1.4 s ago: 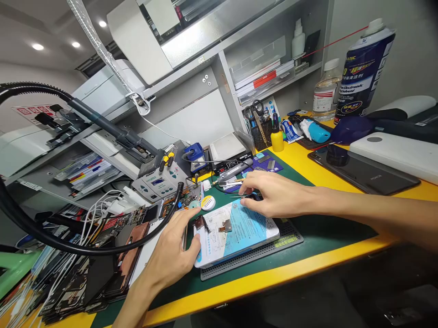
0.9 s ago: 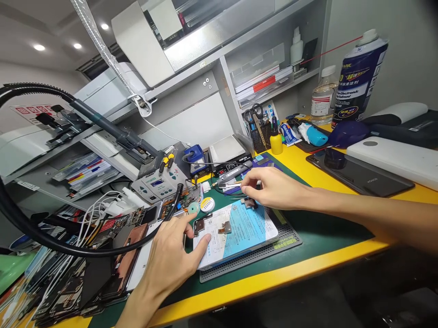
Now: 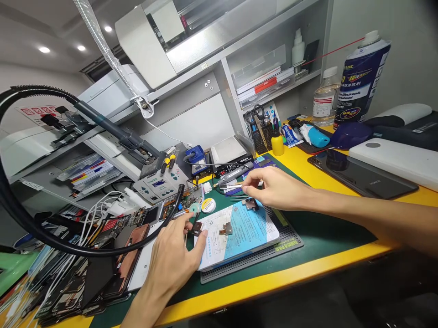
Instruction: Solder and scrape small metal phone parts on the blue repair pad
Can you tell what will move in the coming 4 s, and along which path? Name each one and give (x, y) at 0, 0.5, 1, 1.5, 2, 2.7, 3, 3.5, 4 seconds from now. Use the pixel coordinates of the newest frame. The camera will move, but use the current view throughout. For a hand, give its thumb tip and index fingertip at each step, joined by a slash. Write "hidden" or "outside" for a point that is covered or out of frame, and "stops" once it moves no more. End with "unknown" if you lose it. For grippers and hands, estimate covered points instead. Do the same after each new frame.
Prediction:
left hand: (203, 230)/(194, 214) (202, 226)/(192, 211) (201, 226)/(191, 210) (201, 233)/(195, 214) (200, 234)/(194, 216) (195, 235)/(191, 218) (194, 236)/(190, 219) (198, 233)/(191, 216) (198, 232)/(193, 215)
right hand: (247, 189)/(247, 194) (249, 184)/(246, 189) (254, 211)/(243, 204) (252, 213)/(241, 197) (249, 203)/(242, 194) (258, 202)/(244, 193) (265, 201)/(246, 199) (265, 200)/(251, 203) (264, 198)/(251, 202)

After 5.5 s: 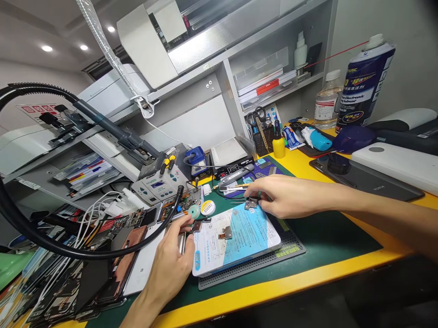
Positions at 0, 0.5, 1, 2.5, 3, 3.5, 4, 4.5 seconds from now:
left hand: (191, 234)/(190, 217) (196, 230)/(192, 214) (196, 229)/(190, 214) (197, 243)/(192, 215) (176, 245)/(194, 240) (182, 211)/(181, 230) (207, 230)/(211, 224) (217, 234)/(218, 229)
right hand: (264, 203)/(250, 205) (261, 206)/(248, 201) (263, 206)/(248, 201) (246, 187)/(236, 172) (252, 246)/(220, 198) (267, 184)/(270, 196) (268, 172)/(262, 177) (277, 199)/(280, 203)

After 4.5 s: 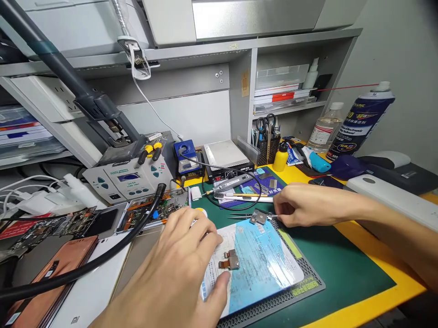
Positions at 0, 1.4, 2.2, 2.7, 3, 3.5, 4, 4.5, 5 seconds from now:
metal tweezers: (259, 217) (278, 183) (284, 180) (283, 187) (282, 188) (283, 189) (293, 183) (296, 236) (293, 244)
left hand: (223, 265)/(223, 256) (222, 265)/(225, 259) (221, 264)/(223, 264) (219, 267)/(223, 266) (221, 260)/(224, 262) (224, 262)/(224, 262) (222, 264)/(225, 265) (227, 271)/(228, 268) (227, 265)/(229, 269)
right hand: (287, 218)/(290, 223) (259, 194)/(269, 206) (260, 191)/(272, 202) (262, 190)/(269, 199) (261, 191)/(269, 201) (262, 192)/(273, 203) (265, 185)/(275, 196) (267, 254)/(264, 255) (265, 262)/(259, 261)

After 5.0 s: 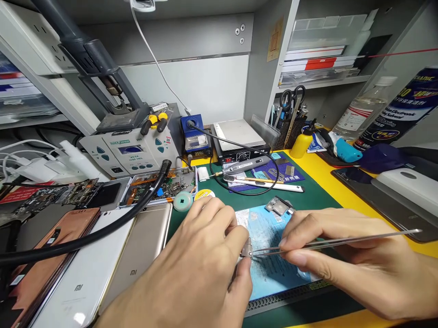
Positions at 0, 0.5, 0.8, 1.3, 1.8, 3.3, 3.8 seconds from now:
metal tweezers: (332, 242) (334, 249) (336, 251) (337, 258) (338, 259) (339, 257) (341, 268)
right hand: (291, 257)/(288, 258) (293, 263)/(283, 262) (291, 263)/(282, 265) (294, 263)/(282, 265) (294, 267)/(281, 270) (295, 262)/(286, 265) (296, 272)/(286, 272)

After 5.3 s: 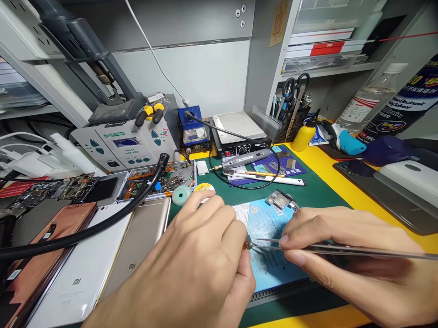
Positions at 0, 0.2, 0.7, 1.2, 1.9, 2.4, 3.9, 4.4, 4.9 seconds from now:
metal tweezers: (342, 250) (342, 249) (345, 251) (346, 250) (342, 244) (345, 239) (342, 247) stops
small metal module with orange flex cable: (248, 241) (249, 242) (253, 237) (255, 240) stops
left hand: (241, 246)/(240, 258) (244, 246)/(244, 258) (243, 244)/(243, 261) (243, 241)/(244, 261) (242, 237)/(243, 251) (237, 238)/(239, 254) (252, 241)/(247, 263) (253, 241)/(248, 264) (253, 238)/(245, 259)
right hand: (297, 253)/(287, 255) (296, 252)/(290, 258) (298, 260)/(294, 267) (295, 255)/(291, 261) (293, 259)/(293, 261) (294, 253)/(297, 257) (292, 259)/(288, 261) (290, 259)/(282, 261) (289, 259)/(283, 261)

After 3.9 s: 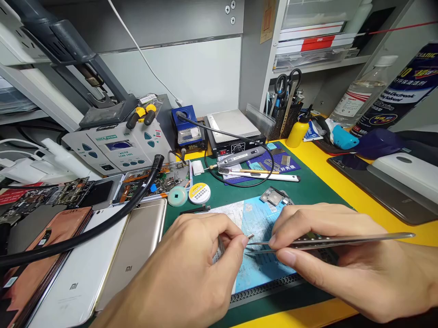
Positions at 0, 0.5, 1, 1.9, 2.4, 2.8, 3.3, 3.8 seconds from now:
metal tweezers: (330, 241) (329, 243) (330, 245) (340, 224) (339, 213) (328, 199) (331, 174) (316, 170)
small metal module with orange flex cable: (249, 239) (250, 240) (249, 239) (239, 237) (239, 238) (238, 237) (238, 236) (242, 233)
left hand: (245, 239)/(241, 261) (245, 238)/(242, 261) (246, 235)/(239, 256) (234, 228)/(217, 257) (230, 230)/(217, 252) (225, 233)/(217, 240) (228, 241)/(231, 242) (231, 239)/(234, 246)
right hand: (283, 255)/(279, 257) (281, 255)/(273, 257) (281, 255)/(274, 257) (287, 232)/(296, 244) (285, 222)/(295, 236) (281, 214)/(295, 222) (295, 184)/(288, 192) (386, 169)/(292, 160)

